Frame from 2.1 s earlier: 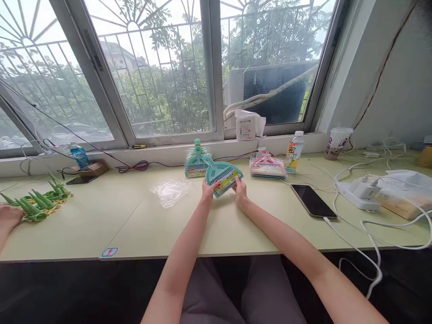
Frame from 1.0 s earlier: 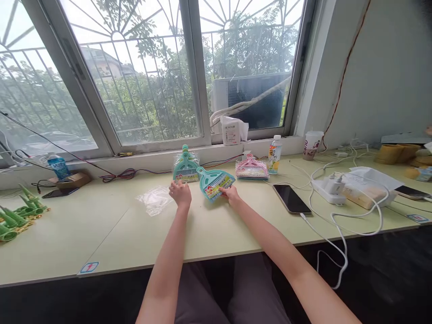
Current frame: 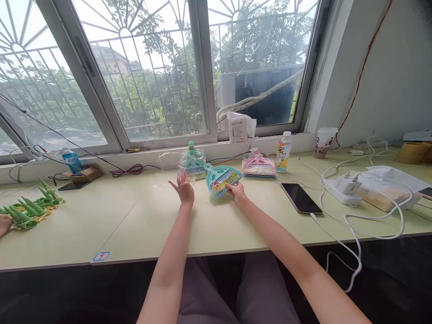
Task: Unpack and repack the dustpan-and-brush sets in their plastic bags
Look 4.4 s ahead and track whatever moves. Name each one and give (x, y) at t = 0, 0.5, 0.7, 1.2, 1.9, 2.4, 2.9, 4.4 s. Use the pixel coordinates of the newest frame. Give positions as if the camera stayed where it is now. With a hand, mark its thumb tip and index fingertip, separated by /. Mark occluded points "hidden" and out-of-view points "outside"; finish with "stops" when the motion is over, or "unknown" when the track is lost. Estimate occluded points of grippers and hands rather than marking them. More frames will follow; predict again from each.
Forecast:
teal dustpan-and-brush set: (222, 179) (216, 184) (219, 184) (220, 179) (218, 178) (214, 178) (221, 173) (224, 170)
clear plastic bag: (177, 164) (187, 175) (189, 176) (197, 168) (197, 173) (202, 169) (216, 167) (223, 166)
left hand: (186, 184)/(187, 170) (192, 189)/(194, 172) (195, 188)/(198, 172) (191, 176)/(181, 169) (201, 179)/(203, 176) (196, 175)/(198, 171) (213, 180)/(215, 171) (214, 180)/(216, 175)
right hand: (224, 184)/(229, 181) (220, 188)/(224, 183) (222, 187)/(225, 183) (223, 183)/(227, 180) (220, 183)/(223, 179) (219, 184)/(221, 181) (223, 179)/(227, 177) (232, 174)/(234, 174)

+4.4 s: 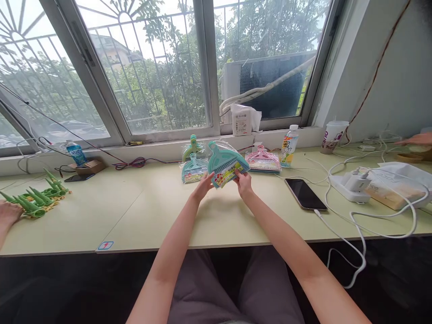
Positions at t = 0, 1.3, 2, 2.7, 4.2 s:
left hand: (216, 174)/(218, 169) (215, 169)/(210, 162) (217, 172)/(218, 166) (208, 172)/(221, 166) (225, 174)/(224, 168)

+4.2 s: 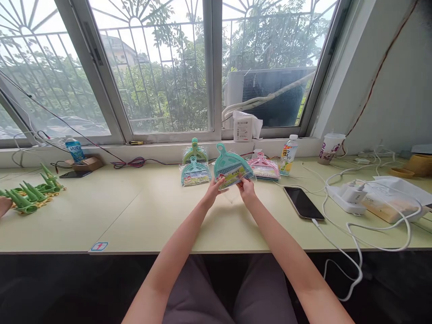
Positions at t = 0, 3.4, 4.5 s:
left hand: (226, 179)/(225, 173) (212, 168)/(214, 167) (220, 179)/(219, 176)

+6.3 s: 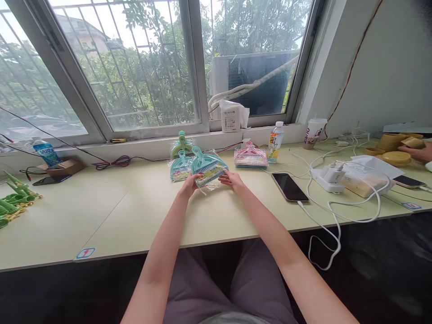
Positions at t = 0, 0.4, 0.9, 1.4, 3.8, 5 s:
teal dustpan-and-brush set: (208, 168) (200, 167) (210, 172) (211, 172) (251, 156) (251, 156)
clear plastic bag: (208, 169) (200, 168) (210, 172) (211, 172) (251, 156) (251, 156)
teal dustpan: (180, 167) (180, 167) (180, 167) (180, 167) (179, 171) (203, 180)
small teal brush: (181, 167) (181, 167) (181, 167) (181, 167) (180, 170) (202, 179)
clear plastic bag: (180, 168) (180, 168) (180, 168) (180, 168) (179, 172) (201, 181)
left hand: (201, 176)/(197, 169) (193, 176)/(194, 172) (202, 180)/(205, 178) (204, 180)/(205, 175) (193, 187)/(196, 183) (220, 183)/(223, 184)
right hand: (226, 170)/(223, 172) (224, 171)/(224, 157) (224, 169)/(225, 169) (224, 175)/(223, 174) unknown

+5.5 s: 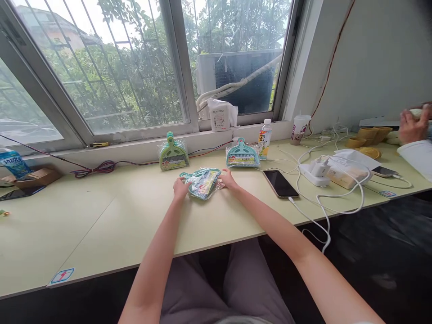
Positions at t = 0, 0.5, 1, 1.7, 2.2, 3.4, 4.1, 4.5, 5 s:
teal dustpan: (202, 183) (204, 177) (205, 175) (203, 176) (199, 173) (207, 175) (209, 174) (222, 165) (207, 179)
small teal brush: (202, 182) (204, 176) (205, 174) (203, 174) (199, 171) (208, 174) (210, 173) (223, 164) (207, 177)
clear plastic bag: (202, 183) (204, 177) (205, 175) (203, 175) (200, 172) (207, 175) (205, 173) (154, 176) (143, 185)
colorful label card: (208, 184) (213, 179) (212, 177) (210, 178) (206, 174) (217, 178) (219, 176) (229, 167) (215, 178)
left hand: (191, 182)/(185, 178) (191, 180)/(186, 171) (190, 177)/(181, 167) (189, 175)/(190, 174) (192, 176)/(189, 174) (193, 180)/(195, 176) (196, 182)/(194, 178) (159, 188)/(146, 186) (196, 173)/(197, 177)
right hand: (216, 178)/(222, 170) (218, 173)/(225, 162) (214, 172)/(216, 168) (214, 175)/(215, 169) (217, 169)/(217, 167) (220, 170)/(216, 168) (220, 171)/(219, 165) (232, 164)/(234, 161) (218, 172)/(218, 170)

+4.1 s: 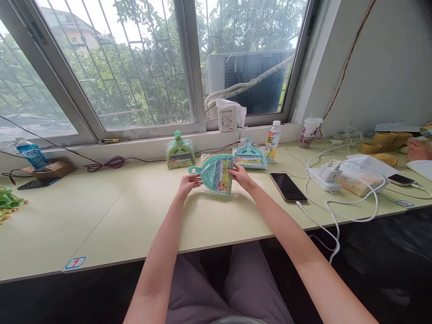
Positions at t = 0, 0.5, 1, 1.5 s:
teal dustpan: (216, 174) (230, 165) (213, 178) (203, 182)
small teal brush: (217, 173) (229, 164) (212, 177) (201, 184)
clear plastic bag: (212, 172) (161, 173) (151, 182) (151, 182)
colorful label card: (226, 176) (237, 168) (222, 177) (237, 181)
left hand: (203, 180)/(201, 177) (167, 184)/(154, 182) (203, 172)/(203, 176) (190, 174)/(192, 178)
right hand: (227, 171)/(227, 165) (239, 165)/(241, 162) (225, 172)/(225, 170) (237, 177)/(238, 170)

